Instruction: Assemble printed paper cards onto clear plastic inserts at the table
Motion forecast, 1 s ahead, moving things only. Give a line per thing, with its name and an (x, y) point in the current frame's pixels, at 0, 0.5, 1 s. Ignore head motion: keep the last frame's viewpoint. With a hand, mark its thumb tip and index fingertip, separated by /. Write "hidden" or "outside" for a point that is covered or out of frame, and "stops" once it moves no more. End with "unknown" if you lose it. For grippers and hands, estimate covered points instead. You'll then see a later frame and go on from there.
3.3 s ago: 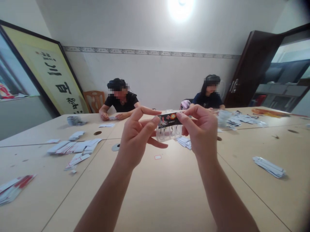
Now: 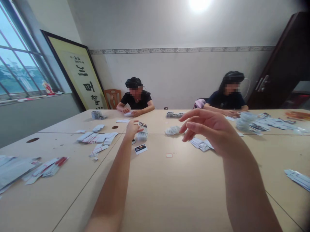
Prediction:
left hand: (142, 128)/(141, 122) (138, 132)/(138, 128) (123, 106)/(125, 115)
right hand: (186, 124)/(181, 123) (181, 125)/(178, 123) (179, 126)/(176, 124)

